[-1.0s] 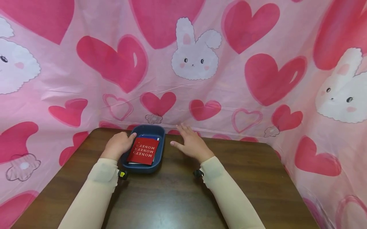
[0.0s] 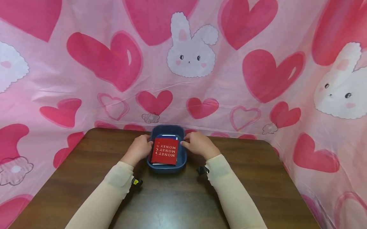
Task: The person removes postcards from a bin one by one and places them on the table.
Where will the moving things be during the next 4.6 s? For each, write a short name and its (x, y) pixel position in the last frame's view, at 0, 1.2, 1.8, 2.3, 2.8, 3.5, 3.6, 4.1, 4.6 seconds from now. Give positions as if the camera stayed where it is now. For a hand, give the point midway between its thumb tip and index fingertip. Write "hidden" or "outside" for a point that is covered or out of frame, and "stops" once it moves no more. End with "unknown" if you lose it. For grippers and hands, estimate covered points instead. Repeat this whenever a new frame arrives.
red MONEY postcard: (165, 151) (168, 152) (166, 152) (166, 151) (167, 151) (175, 141) (180, 138) (201, 138) (203, 148)
right hand: (182, 144) (170, 147) (167, 147) (171, 145) (170, 148) (178, 128) (184, 125) (208, 128) (208, 141)

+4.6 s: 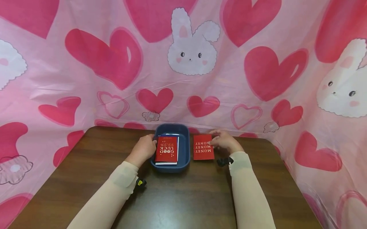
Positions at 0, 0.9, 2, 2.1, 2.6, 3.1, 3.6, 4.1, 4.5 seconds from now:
red GOOD LUCK postcard: (167, 149) (167, 149) (167, 149) (167, 149) (166, 150) (166, 146) (169, 141) (194, 133) (204, 138)
right hand: (209, 140) (208, 145) (169, 138) (169, 141) (167, 145) (169, 139) (170, 135) (196, 128) (207, 134)

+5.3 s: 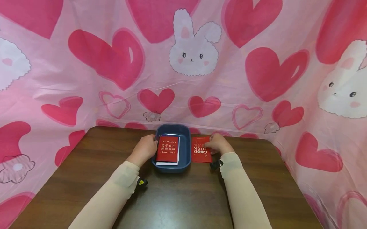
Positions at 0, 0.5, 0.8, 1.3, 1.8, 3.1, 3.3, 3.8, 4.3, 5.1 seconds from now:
red Be Myself Love Life postcard: (167, 149) (167, 149) (167, 149) (167, 149) (167, 149) (167, 149) (167, 149) (167, 152) (168, 146) (193, 133)
right hand: (207, 146) (208, 147) (208, 147) (208, 144) (210, 146) (170, 136) (169, 142) (169, 146) (172, 137) (199, 126)

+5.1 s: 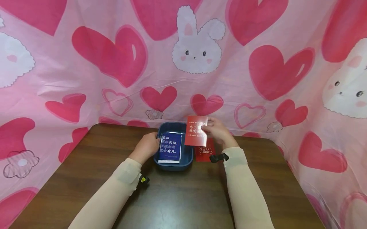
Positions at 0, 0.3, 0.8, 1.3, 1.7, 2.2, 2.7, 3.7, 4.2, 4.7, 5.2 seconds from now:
red Be Myself Love Life postcard: (196, 131) (206, 134) (211, 143) (211, 147) (209, 148) stops
right hand: (201, 124) (211, 129) (214, 138) (215, 145) (214, 146) (214, 146) (208, 139) (170, 131) (168, 139) (170, 142) (172, 137)

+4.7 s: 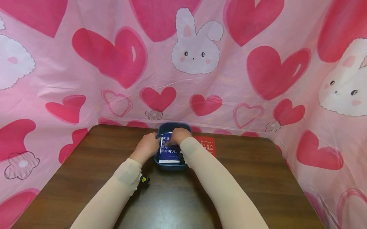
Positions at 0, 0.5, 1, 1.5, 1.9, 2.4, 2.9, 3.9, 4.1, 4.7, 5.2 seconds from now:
blue postcard with horizontal Chinese text: (170, 146) (169, 145) (174, 137) (194, 131) (209, 136) (210, 145) stops
right hand: (170, 142) (172, 137) (175, 131) (196, 124) (211, 130) (212, 141) (214, 145) (210, 137) (201, 133) (171, 133) (170, 142)

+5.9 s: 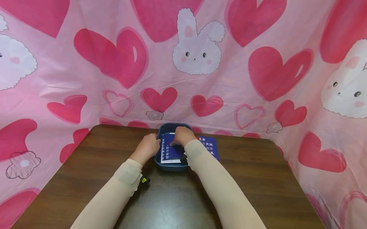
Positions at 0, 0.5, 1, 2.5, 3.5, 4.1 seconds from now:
blue postcard with sideways Chinese text: (173, 147) (173, 142) (189, 135) (210, 148) stops
right hand: (172, 141) (174, 136) (190, 129) (215, 146) (218, 145) (203, 133)

